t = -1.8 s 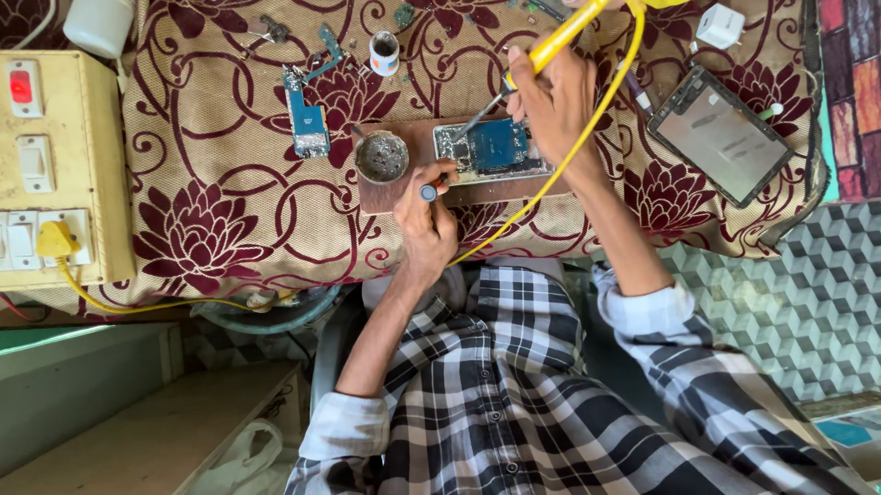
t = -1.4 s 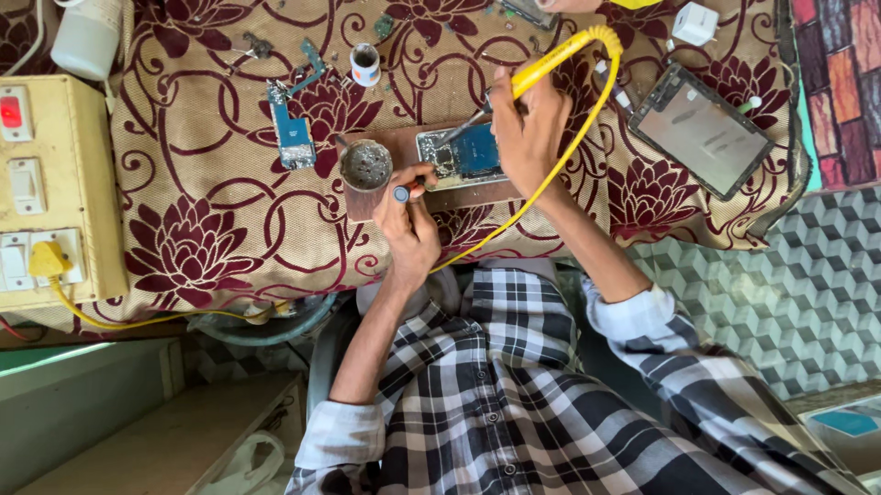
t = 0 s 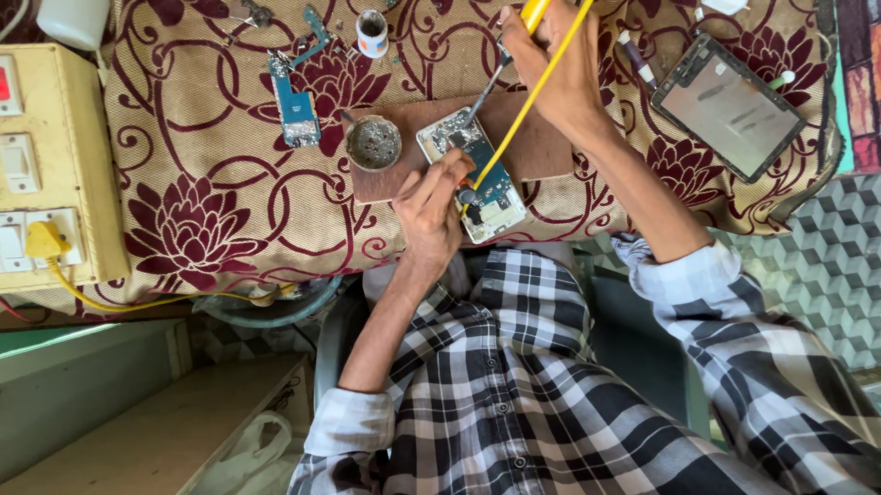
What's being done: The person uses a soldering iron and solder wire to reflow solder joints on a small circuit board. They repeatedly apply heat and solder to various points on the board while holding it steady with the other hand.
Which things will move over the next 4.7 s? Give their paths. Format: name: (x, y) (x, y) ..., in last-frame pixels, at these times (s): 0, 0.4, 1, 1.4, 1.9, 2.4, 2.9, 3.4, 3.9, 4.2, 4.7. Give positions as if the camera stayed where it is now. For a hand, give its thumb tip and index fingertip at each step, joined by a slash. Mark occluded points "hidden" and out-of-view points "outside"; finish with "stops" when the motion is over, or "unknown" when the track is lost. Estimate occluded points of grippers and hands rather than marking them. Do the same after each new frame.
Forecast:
yellow soldering iron: (524, 23) (527, 20) (491, 16) (507, 19) (598, 66) (664, 135) (725, 169) (665, 173) (578, 157) (580, 135) (559, 144)
small orange screwdriver with grey cap: (467, 191) (460, 187) (460, 188) (466, 190) (489, 183) (483, 198) (513, 215) (435, 187) (439, 189) (405, 177) (423, 194)
opened white phone with blue circuit board: (471, 175) (470, 173) (472, 173) (476, 174) (489, 163) (488, 164) (488, 160) (500, 147) (494, 148) (481, 147) (482, 143)
left hand: (447, 177)/(463, 163) (439, 175)/(459, 158) (443, 179)/(461, 161) (449, 182)/(464, 162) (485, 172)/(485, 156) (470, 198)/(484, 181) (520, 231)/(536, 214) (438, 188)/(450, 171) (439, 181)/(445, 173) (408, 174)/(418, 169) (423, 191)/(434, 174)
right hand: (506, 14)/(522, 36) (510, 15)/(526, 41) (481, 21)/(498, 25) (494, 23)/(506, 22) (594, 50)/(591, 61) (694, 123)/(659, 125) (739, 170)/(727, 156) (685, 176)/(670, 164) (583, 153)/(573, 142) (590, 134)/(575, 124) (559, 125)/(556, 136)

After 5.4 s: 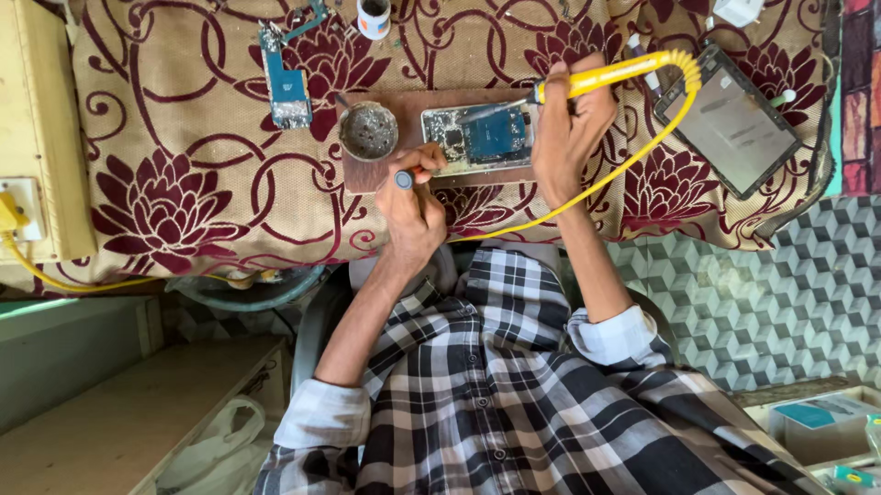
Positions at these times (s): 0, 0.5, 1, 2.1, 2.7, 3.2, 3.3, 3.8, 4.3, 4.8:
yellow soldering iron: (564, 87) (552, 62) (589, 94) (551, 71) (576, 103) (554, 113) (557, 113) (546, 95) (542, 56) (545, 79)
small orange screwdriver with grey cap: (410, 176) (412, 170) (409, 174) (413, 168) (413, 177) (407, 170) (411, 169) (409, 164) (404, 160) (412, 151)
opened white phone with blue circuit board: (479, 136) (478, 131) (484, 126) (471, 109) (486, 150) (478, 122) (480, 122) (470, 108) stops
left hand: (416, 173)/(425, 162) (418, 169)/(429, 159) (415, 172)/(428, 159) (416, 173)/(433, 156) (417, 173)/(429, 158) (414, 173)/(426, 158) (415, 173)/(427, 158) (414, 166)/(425, 143) (410, 160)/(424, 145) (417, 170)/(433, 148)
right hand: (556, 65)/(554, 92) (541, 46)/(545, 81) (595, 75)/(585, 97) (531, 57)/(537, 86) (575, 82)/(568, 114) (557, 90)/(551, 113) (561, 88)/(552, 114) (547, 75)/(537, 104) (528, 47)/(527, 70) (536, 72)/(538, 100)

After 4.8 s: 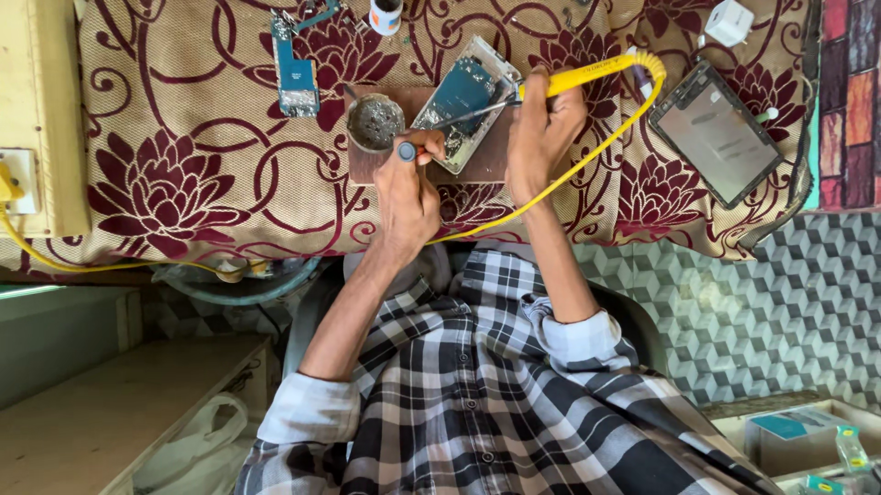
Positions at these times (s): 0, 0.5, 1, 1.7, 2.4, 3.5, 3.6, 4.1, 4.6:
yellow soldering iron: (544, 87) (629, 118) (739, 156) (706, 155) (646, 151) (603, 161) (610, 162) (612, 153) (612, 154)
small orange screwdriver with grey cap: (412, 150) (413, 126) (522, 68) (448, 122) (441, 111) (419, 118) (423, 125) (407, 133) (407, 131)
opened white phone with blue circuit board: (467, 106) (476, 100) (463, 109) (487, 133) (489, 122) (484, 116) stops
left hand: (415, 169)/(433, 147) (420, 138)/(429, 121) (517, 103)/(533, 87) (455, 126)/(467, 127) (447, 111)/(455, 110) (419, 121)/(430, 108) (424, 127)/(438, 115) (414, 125)/(424, 113) (409, 133)/(420, 111)
right hand: (535, 79)/(536, 106) (642, 102)/(628, 113) (769, 145)/(753, 139) (744, 153)/(712, 143) (667, 151)/(645, 136) (609, 152)/(594, 153) (623, 153)/(605, 151) (630, 147)/(609, 140) (628, 147)/(608, 142)

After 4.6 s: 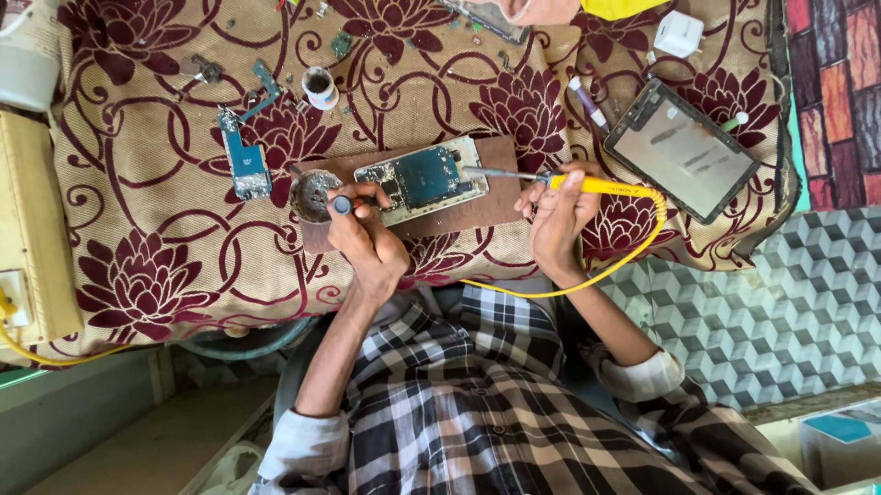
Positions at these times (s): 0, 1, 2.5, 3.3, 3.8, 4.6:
yellow soldering iron: (567, 183) (563, 180) (562, 203) (566, 197) (562, 202) (563, 205)
small orange screwdriver with grey cap: (352, 203) (389, 205) stops
left hand: (357, 204)/(359, 186) (392, 220)/(399, 197) (390, 220)/(392, 190) (393, 220)/(395, 198) stops
right hand: (580, 176)/(563, 171) (572, 171)/(560, 168) (568, 197)/(560, 194) (573, 194)/(567, 187) (567, 199)/(562, 191) (569, 200)/(562, 196)

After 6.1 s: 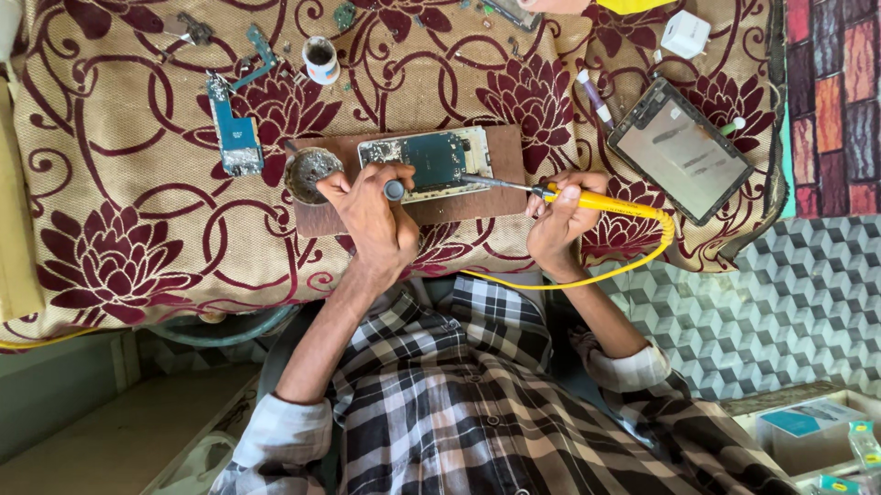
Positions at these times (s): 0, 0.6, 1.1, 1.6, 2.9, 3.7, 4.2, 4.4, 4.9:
yellow soldering iron: (566, 195) (565, 195) (574, 188) (563, 190) (492, 59) (488, 68) (497, 83) (499, 91) (479, 100)
small orange screwdriver with grey cap: (395, 188) (395, 189) (393, 188) (366, 206) (374, 187) (363, 194) (374, 205) stops
opened white phone with blue circuit board: (425, 165) (425, 165) (427, 165) (434, 165) (440, 154) (428, 144) (438, 162) (438, 159) (417, 133)
left hand: (390, 207)/(402, 170) (389, 206)/(403, 171) (388, 202)/(400, 172) (371, 196)/(381, 185) (384, 212)/(388, 182) (379, 212)/(380, 188) (385, 220)/(389, 195) stops
right hand: (573, 187)/(567, 185) (571, 187)/(566, 184) (589, 189)/(581, 176) (558, 199)/(563, 177) (470, 55)/(470, 66) (467, 71)/(478, 60) (492, 58)/(481, 82) (490, 75)/(482, 99) (458, 84)/(461, 112)

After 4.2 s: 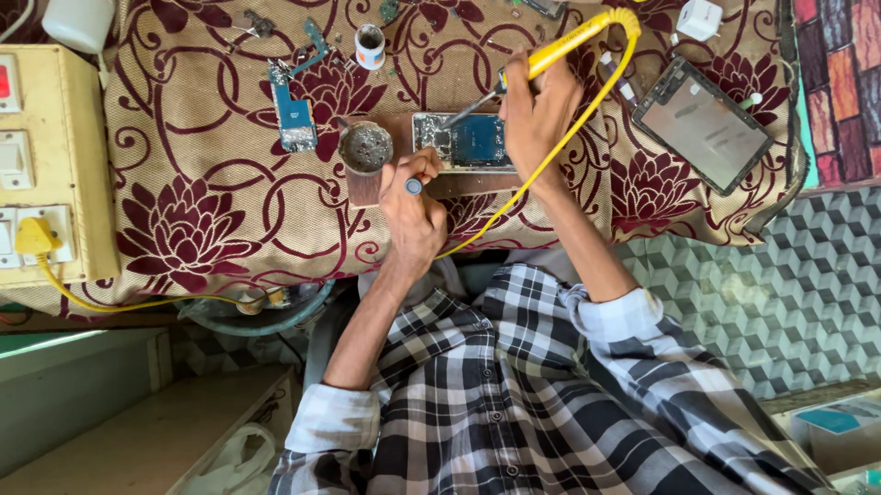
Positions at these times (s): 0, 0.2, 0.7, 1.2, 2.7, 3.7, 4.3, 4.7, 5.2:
yellow soldering iron: (523, 71) (525, 79) (509, 84) (511, 70) (478, 32) (615, 102) (634, 134) (628, 138) (652, 126)
small orange screwdriver with grey cap: (416, 184) (414, 184) (415, 186) (418, 192) (414, 197) (417, 184) (449, 72) (445, 87) (460, 91)
opened white phone with blue circuit board: (472, 143) (472, 142) (453, 119) (454, 116) (459, 127) (450, 134) (454, 130) (465, 128) (469, 138)
left hand: (424, 201)/(430, 173) (422, 201)/(427, 173) (420, 198)/(427, 173) (422, 203)/(428, 178) (419, 209)/(426, 183) (415, 195)/(430, 174) (444, 59)/(467, 66) (441, 82)/(462, 88) (457, 81)/(473, 91)
right hand: (518, 50)/(508, 73) (517, 64)/(510, 87) (491, 71)/(493, 96) (498, 73)/(518, 70) (461, 30)/(475, 52) (640, 81)/(620, 99) (651, 129)/(637, 120) (636, 143)/(630, 127) (668, 140)/(656, 120)

